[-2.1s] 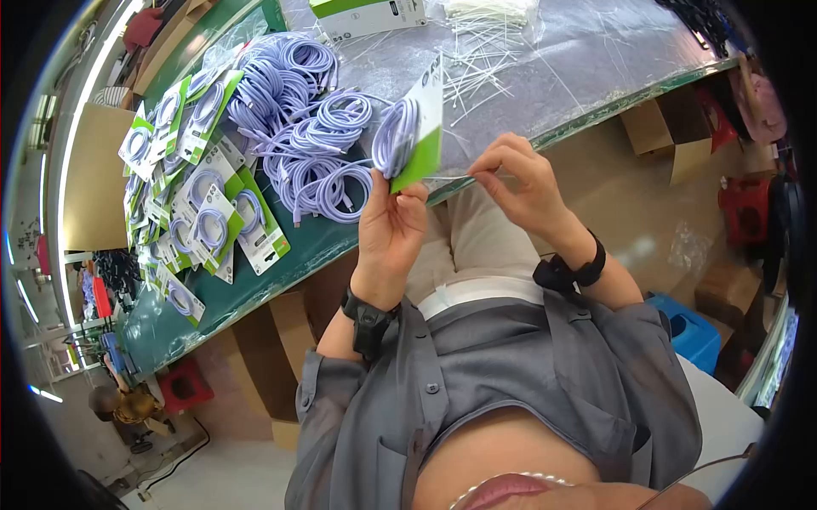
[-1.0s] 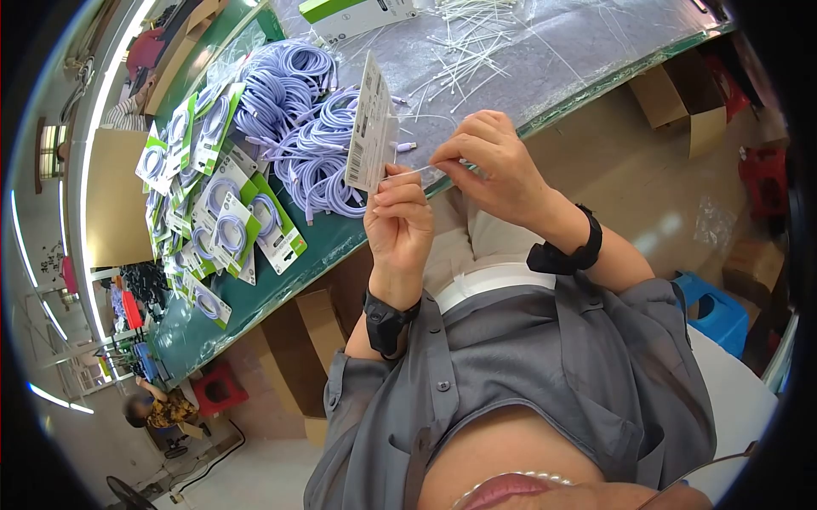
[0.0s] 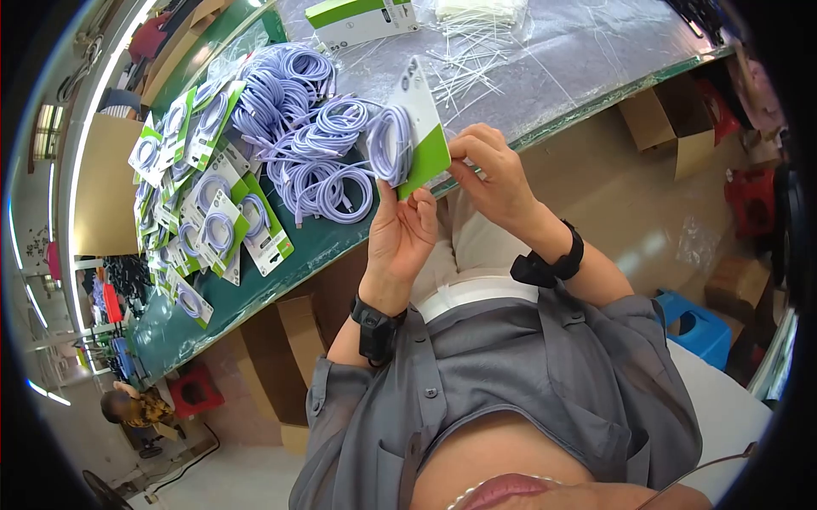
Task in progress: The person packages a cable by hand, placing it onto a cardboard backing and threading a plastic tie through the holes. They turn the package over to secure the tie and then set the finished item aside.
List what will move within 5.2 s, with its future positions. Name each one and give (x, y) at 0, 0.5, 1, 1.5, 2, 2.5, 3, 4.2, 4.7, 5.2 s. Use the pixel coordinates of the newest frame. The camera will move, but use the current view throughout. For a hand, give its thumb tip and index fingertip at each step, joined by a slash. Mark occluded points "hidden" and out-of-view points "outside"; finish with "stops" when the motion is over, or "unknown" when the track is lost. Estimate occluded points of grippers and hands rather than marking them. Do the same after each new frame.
green and white backing card: (416, 130) (423, 133) (393, 155) (409, 158) (452, 192) (440, 185) (422, 181) (457, 221) (491, 245) (491, 247)
coiled purple cable: (391, 144) (401, 147) (409, 153) (426, 158) (470, 204) (449, 184) (431, 179) hidden hidden hidden
white plastic zip tie: (391, 189) (377, 199) (423, 207) (436, 214) (446, 242) (435, 233) (432, 234) (440, 176) (443, 189) hidden
left hand: (375, 181)/(401, 167) (387, 184)/(411, 170) (396, 193)/(393, 170) (415, 197)/(411, 173) (434, 218)/(438, 191) (423, 209)/(429, 189) (417, 214)/(418, 190) (440, 245)/(427, 222) (448, 251)/(439, 238) (447, 257)/(443, 246)
right hand: (446, 164)/(447, 161) (436, 178)/(432, 171) (507, 148)/(531, 108) (445, 155)/(487, 81) (451, 209)/(431, 206) (456, 198)/(445, 196) (456, 219)/(439, 209) (451, 238)/(447, 237) (447, 190)/(421, 192) (453, 211)/(418, 200)

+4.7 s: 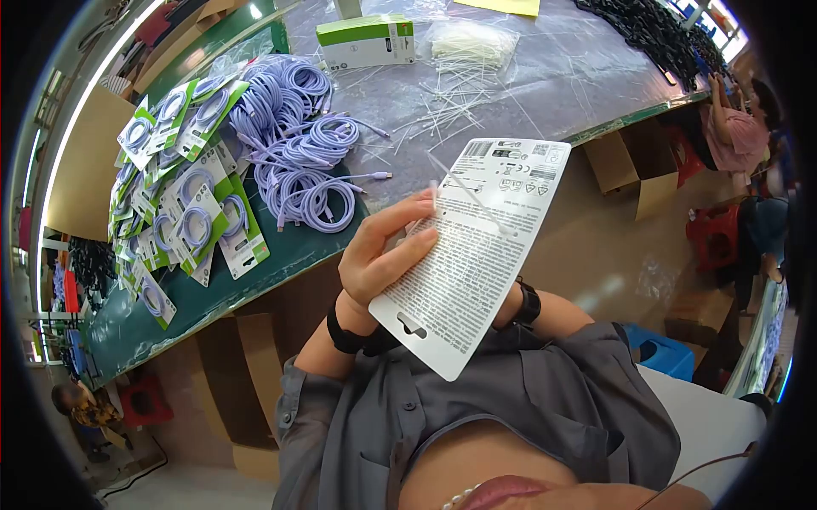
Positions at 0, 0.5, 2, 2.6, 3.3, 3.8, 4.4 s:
green and white backing card: (472, 249) (474, 248) (404, 182) (464, 237) (432, 191) (420, 187) (396, 168)
coiled purple cable: hidden hidden (436, 181) (439, 186) (443, 192) (433, 188) (403, 172)
white plastic zip tie: (433, 196) hidden (437, 222) (434, 228) (431, 234) (425, 219) (391, 196)
left hand: (436, 247)/(435, 228) (436, 251)/(438, 235) (410, 224)/(391, 196) (435, 243)/(435, 238) (408, 223)/(422, 207) (405, 219)/(417, 206) (368, 189)/(373, 174)
right hand: (432, 203)/(409, 202) (438, 218)/(407, 207) (450, 218)/(454, 208) (446, 227)/(452, 194) (437, 221)/(436, 180) (462, 185)/(456, 173) (457, 145)/(446, 143)

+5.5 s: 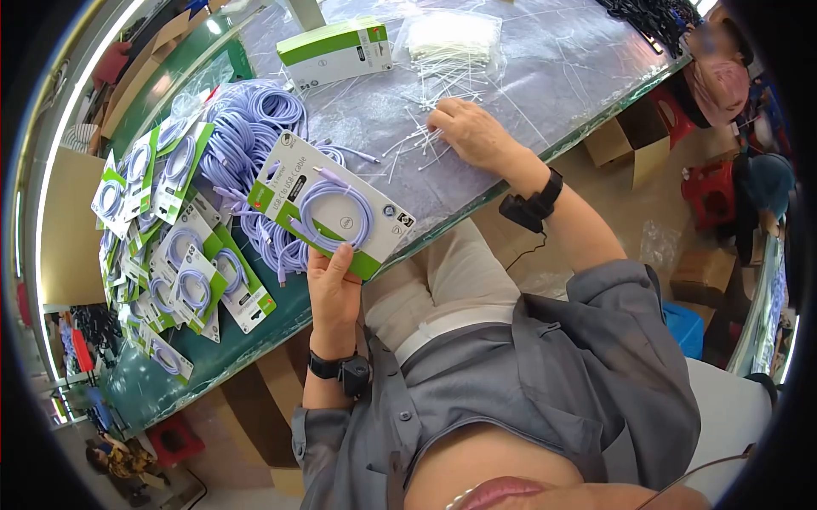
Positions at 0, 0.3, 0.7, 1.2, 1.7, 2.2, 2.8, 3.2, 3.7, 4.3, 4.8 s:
green and white backing card: (332, 204) (354, 207) (383, 193) (384, 200) (390, 202) (388, 202) (386, 202) (386, 202) (410, 187) (404, 182) (383, 194)
coiled purple cable: (334, 214) (354, 214) (373, 197) hidden hidden hidden hidden hidden (405, 203) (431, 210) (414, 212)
white plastic zip tie: (310, 233) (331, 230) (353, 220) (435, 216) (429, 220) (426, 219) (427, 218) (427, 217) hidden hidden hidden
white plastic zip tie: (434, 158) (441, 164) (467, 193) (455, 244) (425, 237) (422, 236) (419, 240) (419, 240) hidden hidden (440, 254)
left hand: (344, 247)/(334, 220) (358, 245)/(355, 218) (364, 227)/(387, 202) (375, 234)/(395, 231) (384, 240)/(404, 234) (385, 239)/(402, 234) (384, 240)/(400, 233) (385, 241)/(401, 232) (412, 234)/(412, 197) (437, 246)/(409, 214) (427, 237)/(403, 209)
right hand: (442, 133)/(437, 131) (458, 156)/(458, 152) (474, 197)/(460, 194) (485, 235)/(493, 231) (455, 233)/(461, 229) (450, 237)/(457, 232) (449, 238)/(457, 235) (451, 240)/(458, 236) (462, 225)/(453, 217) (465, 219)/(463, 164) (435, 217)/(438, 165)

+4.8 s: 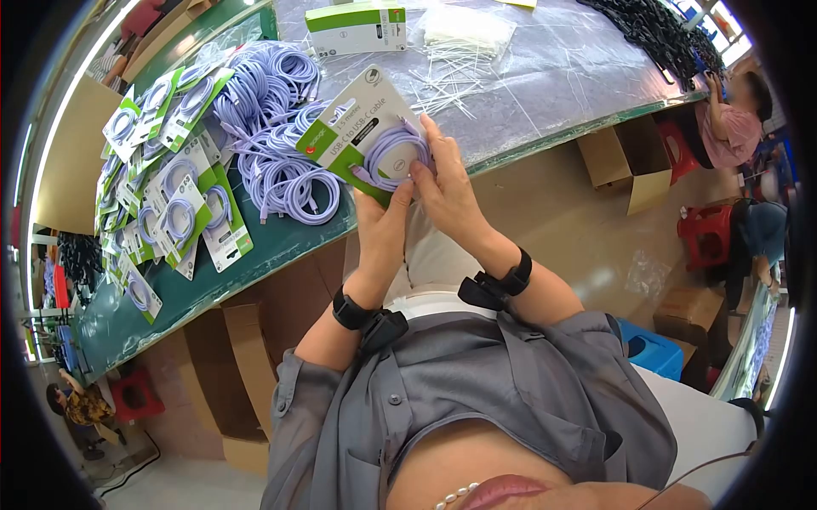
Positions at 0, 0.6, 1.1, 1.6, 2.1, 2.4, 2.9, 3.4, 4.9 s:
green and white backing card: (373, 138) (376, 138) (390, 154) (371, 145) (477, 240) (489, 250) (508, 283) (503, 273) (382, 131)
white plastic zip tie: (417, 204) (418, 218) (419, 221) (413, 210) (410, 182) (411, 181) hidden hidden (419, 191)
left hand: (407, 183)/(389, 156) (405, 187)/(385, 163) (408, 189)/(394, 167) (396, 192)/(383, 163) (421, 220)/(411, 200) (427, 224)/(421, 205) (436, 242)/(439, 235) (435, 241)/(429, 224) (401, 198)/(379, 174)
right hand: (418, 169)/(427, 121) (401, 176)/(398, 171) (444, 113)/(447, 101) (431, 219)/(421, 213) (445, 223)/(433, 204) (474, 210)/(448, 184) (545, 381)/(536, 370) (494, 255)/(486, 246) (442, 213)/(433, 190)

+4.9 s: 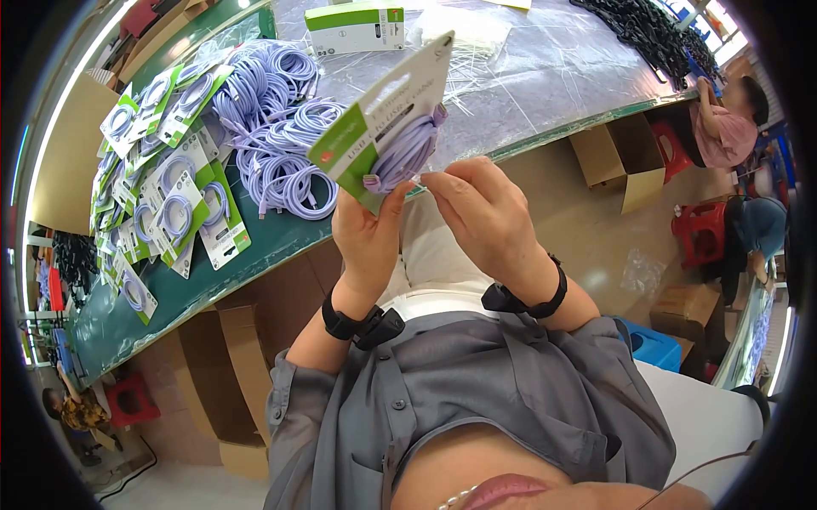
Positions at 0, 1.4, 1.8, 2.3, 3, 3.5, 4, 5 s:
green and white backing card: (386, 121) (361, 122) (353, 118) (355, 118) (407, 132) (428, 148) (433, 148) (509, 235)
coiled purple cable: (406, 152) (391, 154) (390, 157) (395, 162) (419, 164) (431, 171) (435, 170) (415, 169)
white plastic zip tie: (423, 178) (413, 196) (432, 198) (424, 203) (434, 181) hidden hidden hidden
left hand: (404, 187)/(382, 163) (395, 192)/(371, 164) (400, 199)/(377, 165) (401, 203)/(378, 167) (410, 197)/(392, 174) (412, 200)/(398, 176) (412, 199)/(402, 180) (431, 220)/(434, 204)
right hand: (446, 200)/(437, 177) (439, 196)/(435, 188) (446, 196)/(445, 188) (445, 202)/(446, 194) (451, 201)/(445, 182) (449, 201)/(442, 179) (448, 201)/(444, 180) (452, 232)/(455, 206)

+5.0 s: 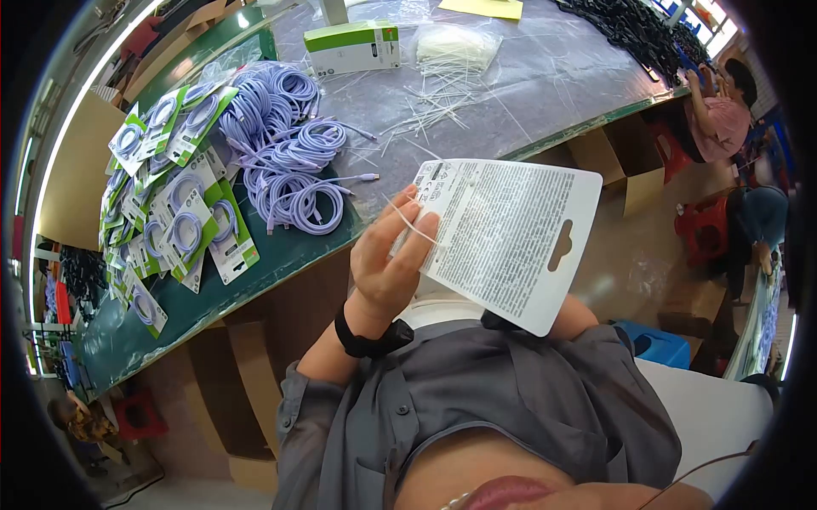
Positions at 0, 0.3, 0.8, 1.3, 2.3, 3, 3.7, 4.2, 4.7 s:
green and white backing card: (503, 240) (382, 145) (404, 164) (391, 152) (377, 145) (160, 78) hidden hidden hidden
coiled purple cable: (412, 182) (406, 182) (420, 190) (402, 170) (381, 164) (155, 82) hidden hidden hidden
white plastic zip tie: hidden hidden (383, 200) (367, 179) (360, 169) hidden hidden hidden hidden
white plastic zip tie: hidden (422, 228) (425, 243) (409, 210) (387, 193) hidden hidden hidden hidden
coiled purple cable: (322, 138) (322, 138) (322, 138) (322, 138) (322, 138) (321, 136) (358, 87) (361, 111) (390, 155)
left hand: (429, 229)/(430, 213) (404, 223)/(391, 193) (408, 225)/(401, 193) (396, 205)/(392, 176) (375, 188)/(375, 167) (159, 99)/(173, 91) (319, 140)/(336, 139) (334, 108)/(356, 102) (360, 141)/(380, 138)
right hand: (450, 239)/(451, 215) (464, 191)/(468, 160) (430, 222)/(419, 174) (424, 198)/(418, 176) (389, 136)/(391, 126) (351, 142)/(343, 128) (390, 77)/(385, 83) (403, 145)/(391, 134) (411, 144)/(397, 133)

